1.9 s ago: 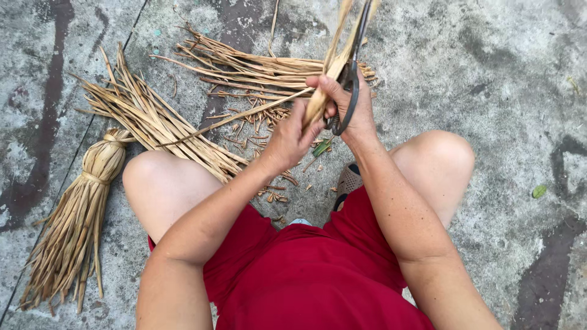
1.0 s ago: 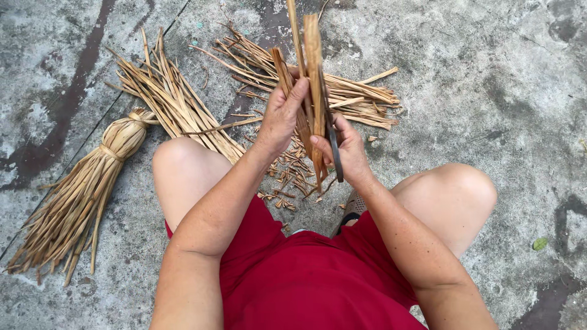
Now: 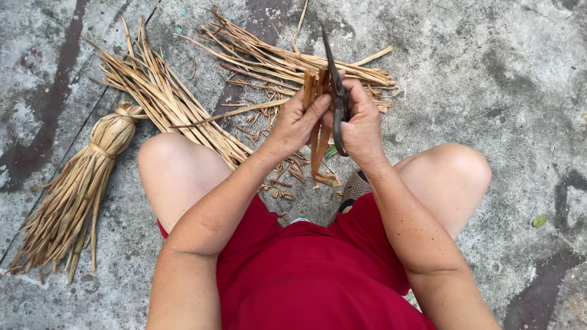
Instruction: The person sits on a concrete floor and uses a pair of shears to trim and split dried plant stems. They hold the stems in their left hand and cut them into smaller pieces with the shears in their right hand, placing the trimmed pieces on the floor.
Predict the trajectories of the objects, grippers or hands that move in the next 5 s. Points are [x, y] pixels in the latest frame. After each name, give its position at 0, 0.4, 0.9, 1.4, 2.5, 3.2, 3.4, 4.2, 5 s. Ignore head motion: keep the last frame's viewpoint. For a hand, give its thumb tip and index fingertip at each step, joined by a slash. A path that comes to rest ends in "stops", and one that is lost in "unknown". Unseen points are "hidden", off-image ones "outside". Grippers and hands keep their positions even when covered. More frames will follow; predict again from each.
dark metal shears: [338, 92] [381, 72] [376, 79] [376, 83] [320, 102] [319, 101] [319, 101] [324, 104] [369, 92]
small bunch of dried stems: [318, 115] [327, 106] [321, 114] [314, 114] [287, 106] [291, 107] [293, 107] [295, 108] [309, 109]
left hand: [325, 94]/[333, 81] [341, 121]/[332, 88] [335, 113]/[339, 107] [329, 106]/[332, 98] [290, 84]/[293, 70] [296, 86]/[298, 83] [298, 85]/[300, 83] [307, 89]/[308, 87] [320, 100]/[328, 89]
right hand: [319, 108]/[332, 88] [346, 90]/[364, 69] [341, 96]/[366, 71] [341, 99]/[365, 75] [298, 134]/[322, 88] [291, 136]/[320, 88] [292, 133]/[322, 92] [298, 125]/[320, 97] [332, 100]/[353, 81]

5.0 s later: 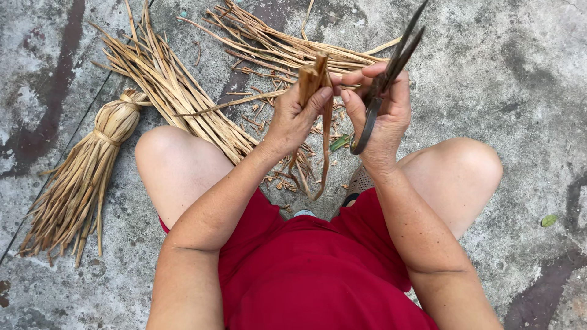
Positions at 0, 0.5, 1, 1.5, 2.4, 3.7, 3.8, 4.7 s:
dark metal shears: [382, 84] [393, 80] [381, 81] [331, 95] [325, 94] [357, 85] [354, 83] [381, 71]
small bunch of dried stems: [316, 101] [322, 112] [314, 107] [289, 103] [293, 104] [303, 109] [312, 106] [311, 112]
left hand: [329, 92]/[338, 80] [325, 98]/[342, 104] [333, 105]/[321, 88] [307, 82]/[307, 68] [308, 80]/[306, 78] [325, 92]/[329, 74] [331, 100]/[327, 68] [307, 76]/[318, 78]
right hand: [342, 92]/[365, 73] [346, 92]/[372, 67] [339, 91]/[366, 71] [301, 126]/[333, 77] [293, 122]/[323, 82] [322, 99]/[343, 76] [319, 98]/[341, 74] [337, 93]/[357, 64]

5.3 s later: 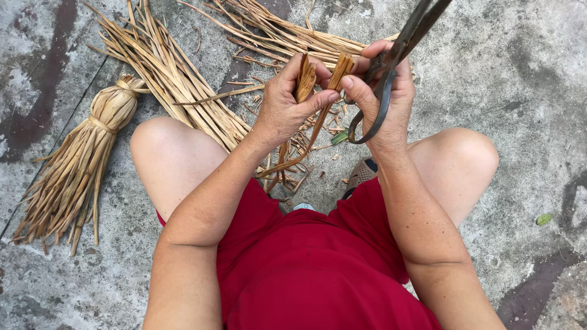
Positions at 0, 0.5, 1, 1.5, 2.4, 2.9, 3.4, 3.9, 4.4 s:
dark metal shears: [389, 62] [396, 62] [391, 62] [384, 67] [378, 66] [363, 74] [326, 84] stops
small bunch of dried stems: [316, 96] [313, 110] [310, 111] [310, 112] [314, 107] [299, 100] [295, 96] stops
left hand: [337, 96]/[325, 80] [329, 91]/[330, 84] [322, 84]/[330, 82] [326, 87]/[329, 81] [324, 89]/[327, 81] [305, 70]/[307, 66] [298, 62]/[298, 60] [296, 63]/[295, 62] [299, 65]/[296, 66]
right hand: [346, 78]/[368, 52] [355, 71]/[375, 50] [352, 70]/[370, 52] [341, 77]/[365, 55] [339, 80]/[362, 58] [324, 89]/[346, 55] [296, 113]/[322, 70] [297, 107]/[319, 80] [299, 105]/[316, 84]

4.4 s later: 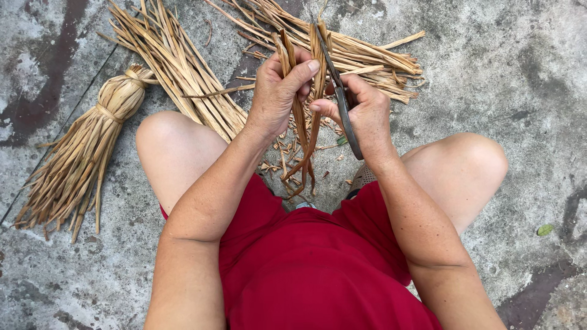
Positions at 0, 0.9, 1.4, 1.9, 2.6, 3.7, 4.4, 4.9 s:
dark metal shears: [338, 90] [325, 93] [336, 56] [303, 80] [300, 118] [407, 56] [360, 70] [307, 111]
small bunch of dried stems: [305, 96] [295, 67] [302, 66] [250, 67] [191, 76] [256, 60] [259, 78] [197, 48]
left hand: [314, 66]/[310, 66] [292, 35]/[299, 16] [281, 22]/[314, 43] outside outside [245, 83]/[253, 79] [252, 90]/[261, 84] [203, 61]/[220, 52]
right hand: [311, 105]/[329, 85] [295, 91]/[303, 71] [317, 41]/[312, 33] [285, 100]/[273, 78] [311, 131]/[289, 109] [385, 82]/[394, 53] [345, 97]/[351, 67] [310, 115]/[294, 106]

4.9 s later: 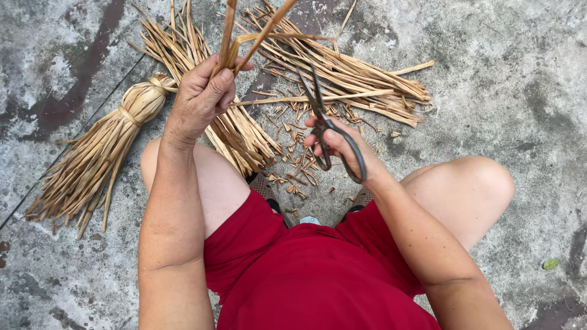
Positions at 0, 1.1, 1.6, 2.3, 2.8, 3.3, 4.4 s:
dark metal shears: [325, 126] [305, 118] [403, 96] [413, 81] [501, 115] [541, 130] [437, 97]
small bunch of dried stems: [227, 60] [259, 59] [367, 106] [210, 119] hidden hidden hidden
small bunch of thick dried stems: hidden hidden hidden hidden hidden [313, 106] [362, 68]
left hand: [231, 72]/[248, 65] [259, 65]/[277, 52] [350, 153]/[348, 125] [197, 107]/[182, 107] [222, 100]/[206, 88] [334, 113]/[338, 103] [373, 83]/[375, 76]
right hand: [328, 131]/[312, 121] [279, 152]/[293, 114] [378, 81]/[384, 79] [396, 85]/[398, 80] [513, 96]/[504, 93] [543, 131]/[529, 121] [418, 89]/[424, 87]

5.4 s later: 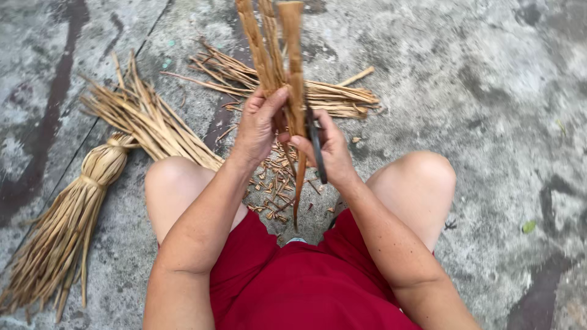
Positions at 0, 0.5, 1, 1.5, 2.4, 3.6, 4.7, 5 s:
dark metal shears: [314, 138] [319, 114] [374, 94] [376, 101] [317, 122] [310, 123] [329, 104] [336, 99]
small bunch of thick dried stems: [284, 87] [279, 93] [292, 107] [305, 120] [270, 116] [273, 120] [274, 123] [280, 121]
left hand: [282, 89]/[291, 79] [291, 102]/[296, 97] [304, 122]/[310, 112] [322, 140]/[318, 126] [279, 100]/[283, 91] [285, 106]/[289, 107] [287, 111]/[290, 112] [286, 110]/[298, 103]
right hand: [292, 137]/[298, 119] [300, 120]/[311, 107] [327, 110]/[349, 89] [326, 116]/[356, 93] [288, 150]/[310, 104] [280, 151]/[304, 116] [296, 130]/[310, 115] [303, 116]/[319, 103]

